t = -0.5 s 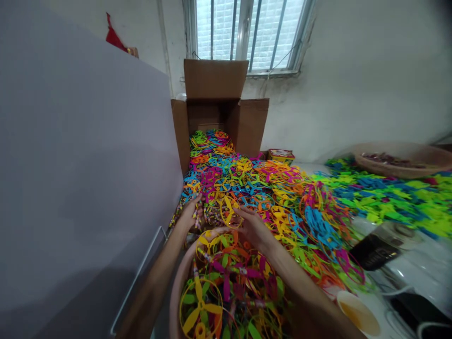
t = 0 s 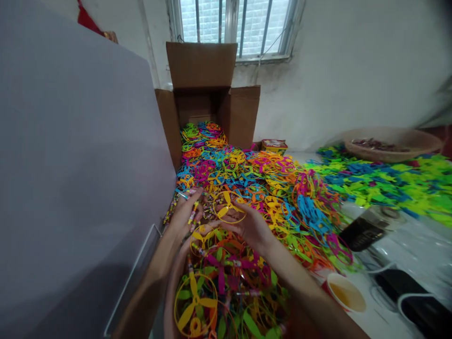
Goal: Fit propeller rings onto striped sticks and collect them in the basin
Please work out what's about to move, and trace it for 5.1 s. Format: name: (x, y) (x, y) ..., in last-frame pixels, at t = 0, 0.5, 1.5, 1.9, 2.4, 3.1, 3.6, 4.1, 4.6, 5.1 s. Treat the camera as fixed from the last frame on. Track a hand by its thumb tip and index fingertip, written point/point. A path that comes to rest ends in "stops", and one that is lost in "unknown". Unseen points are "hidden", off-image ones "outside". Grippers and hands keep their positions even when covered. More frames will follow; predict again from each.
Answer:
yellow propeller ring: (230, 206) (234, 210) (243, 219) (241, 222) (244, 220) (255, 219) (248, 221) (246, 226) (244, 229) (242, 243)
bunch of striped sticks: (192, 207) (190, 211) (190, 225) (193, 228) (194, 226) (184, 228) (194, 238) (196, 248) (198, 248) (183, 213)
striped stick: hidden (202, 201) (216, 225) (218, 225) (220, 224) (212, 219) (219, 223) (219, 229) (221, 231) (222, 263)
left hand: (205, 189)/(204, 198) (212, 205)/(207, 210) (218, 226)/(223, 230) (219, 226)/(223, 226) (220, 225)/(223, 227) (207, 221)/(210, 220) (217, 228)/(222, 220) (208, 237)/(223, 224) (214, 235)/(226, 226) (199, 203)/(194, 215)

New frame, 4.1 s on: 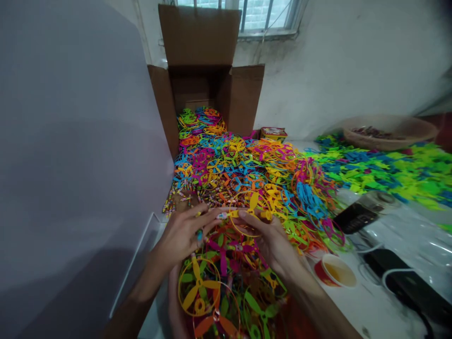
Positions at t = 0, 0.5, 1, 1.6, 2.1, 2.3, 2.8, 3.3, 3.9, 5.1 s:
yellow propeller ring: (251, 213) (248, 215) (246, 230) (223, 241) stops
blue propeller ring: hidden hidden hidden (241, 178) (238, 181) (232, 193) (237, 223) (239, 227) (234, 232) (244, 280)
bunch of striped sticks: (199, 234) (201, 235) (184, 201) (180, 198) (183, 195) (191, 197) (196, 198) (200, 202) (202, 203) (198, 191)
striped stick: (222, 216) (223, 218) (226, 249) (208, 263) stops
striped stick: hidden hidden hidden hidden hidden hidden (214, 208) (218, 210) (217, 215) (216, 281)
left hand: (211, 224)/(226, 211) (217, 222)/(229, 213) (200, 191)/(194, 203) (192, 189)/(189, 198) (199, 187)/(196, 191) (210, 191)/(206, 194) (213, 195)/(210, 198) (220, 201)/(211, 206) (224, 207)/(216, 210) (212, 190)/(209, 190)
right hand: (242, 212)/(240, 211) (238, 214)/(234, 213) (248, 222)/(246, 207) (236, 183)/(240, 186) (245, 178)/(246, 181) (234, 192)/(238, 189) (227, 209)/(231, 213) (225, 216)/(230, 222) (223, 219)/(226, 227) (238, 179)/(238, 183)

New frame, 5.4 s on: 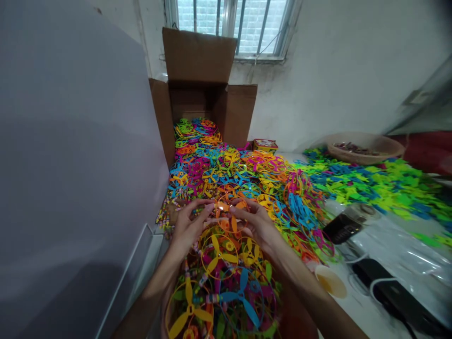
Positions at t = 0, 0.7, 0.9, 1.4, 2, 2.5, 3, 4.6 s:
orange propeller ring: (232, 213) (232, 234) (235, 232) (237, 243) (237, 256) (265, 330) stops
bunch of striped sticks: (198, 209) (204, 200) (205, 201) (207, 207) (207, 213) (193, 231) (197, 233) (176, 207)
striped stick: hidden (218, 204) (220, 207) (219, 216) (219, 226) (239, 308) stops
left hand: (217, 205)/(214, 204) (218, 199)/(219, 201) (217, 201)/(220, 203) (219, 208)/(219, 212) (217, 217)/(218, 222) (187, 179)/(199, 190) (208, 189)/(203, 192) (191, 205)/(188, 216)
right hand: (231, 208)/(233, 205) (222, 221)/(231, 228) (224, 220)/(228, 226) (225, 227)/(229, 235) (220, 237)/(219, 239) (220, 242)/(211, 234) (201, 235)/(205, 249) (242, 214)/(250, 216)

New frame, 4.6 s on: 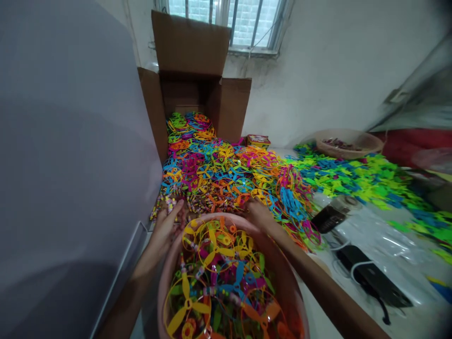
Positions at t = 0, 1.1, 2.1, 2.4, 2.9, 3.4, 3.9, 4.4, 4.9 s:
green propeller ring: hidden (238, 210) (235, 218) (236, 220) (235, 222) (235, 221) (232, 224) (233, 220) (238, 221)
bunch of striped sticks: (171, 203) (195, 212) (194, 223) (195, 222) (194, 222) (193, 224) (195, 227) (194, 225) (190, 227)
striped stick: hidden (209, 216) (213, 220) (214, 222) stops
left hand: (186, 201)/(183, 212) (208, 210)/(208, 212) (210, 222)/(213, 222) (209, 223)/(212, 231) (207, 222)/(211, 231) (209, 223)/(209, 223) (210, 229)/(214, 227) (209, 224)/(212, 223) (200, 227)/(203, 221)
right hand: (237, 208)/(244, 210) (227, 208)/(235, 210) (223, 215)/(223, 216) (224, 219)/(226, 218) (225, 218)/(226, 219) (225, 217)/(232, 215) (220, 224)/(221, 225) (222, 218)/(224, 217) (230, 223)/(230, 223)

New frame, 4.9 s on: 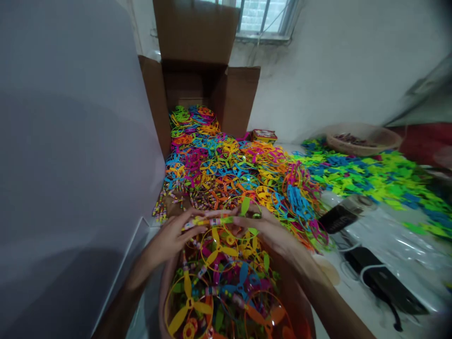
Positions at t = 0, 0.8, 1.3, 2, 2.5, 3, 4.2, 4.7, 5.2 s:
orange propeller ring: hidden (242, 188) (229, 212) (235, 234) (236, 246) (234, 252) (220, 259) stops
orange propeller ring: hidden hidden hidden hidden hidden hidden (223, 184) (236, 219) (234, 236)
bunch of striped sticks: (192, 224) (181, 210) (197, 210) (198, 219) (198, 227) hidden hidden hidden hidden
striped stick: hidden hidden hidden (215, 221) (214, 232) hidden (200, 255) (200, 255) hidden
striped stick: hidden hidden hidden hidden hidden hidden (181, 205) (207, 209) (214, 213)
left hand: (203, 224)/(205, 218) (194, 205)/(194, 210) (209, 206)/(212, 206) (215, 221)/(223, 222) (213, 231)/(210, 242) unknown
right hand: (234, 222)/(234, 221) (246, 174)/(242, 180) (227, 207)/(229, 203) (225, 223)/(224, 228) (222, 236)/(222, 242) (219, 244)/(217, 246) (222, 172)/(218, 170) (234, 213)/(229, 207) (221, 230)/(224, 213)

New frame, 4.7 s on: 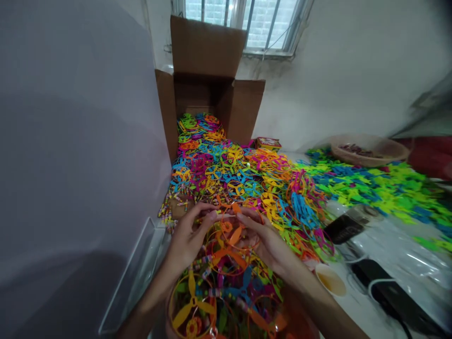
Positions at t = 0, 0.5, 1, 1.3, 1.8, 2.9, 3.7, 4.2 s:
orange propeller ring: (241, 223) (238, 240) (238, 232) (235, 238) (241, 245) (248, 260) (256, 286) (257, 261)
striped stick: (213, 213) (220, 217) (221, 224) (217, 217) (221, 227) (223, 253) (222, 270) (232, 275)
left hand: (215, 212)/(218, 211) (222, 220)/(224, 216) (221, 228)/(226, 221) (216, 220)/(217, 214) (223, 228)/(224, 227) (223, 256)/(222, 267) (227, 274)/(227, 274) (195, 202)/(186, 196)
right hand: (239, 216)/(234, 211) (227, 232)/(230, 217) (244, 206)/(240, 208) (234, 219)/(236, 215) (231, 236)/(230, 242) (230, 256)/(232, 264) (232, 277)/(233, 279) (245, 212)/(239, 224)

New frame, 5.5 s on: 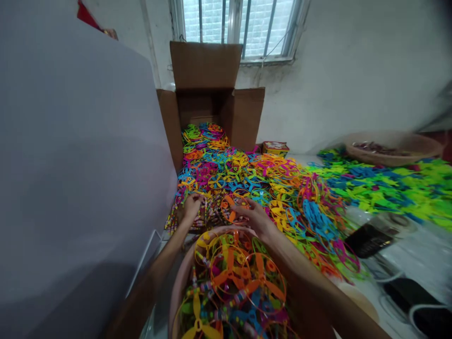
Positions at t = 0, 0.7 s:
orange propeller ring: (234, 207) (250, 223)
striped stick: (198, 196) (222, 210)
left hand: (204, 193)/(203, 197) (232, 213)/(229, 209)
right hand: (232, 205)/(239, 204) (239, 224)/(241, 221)

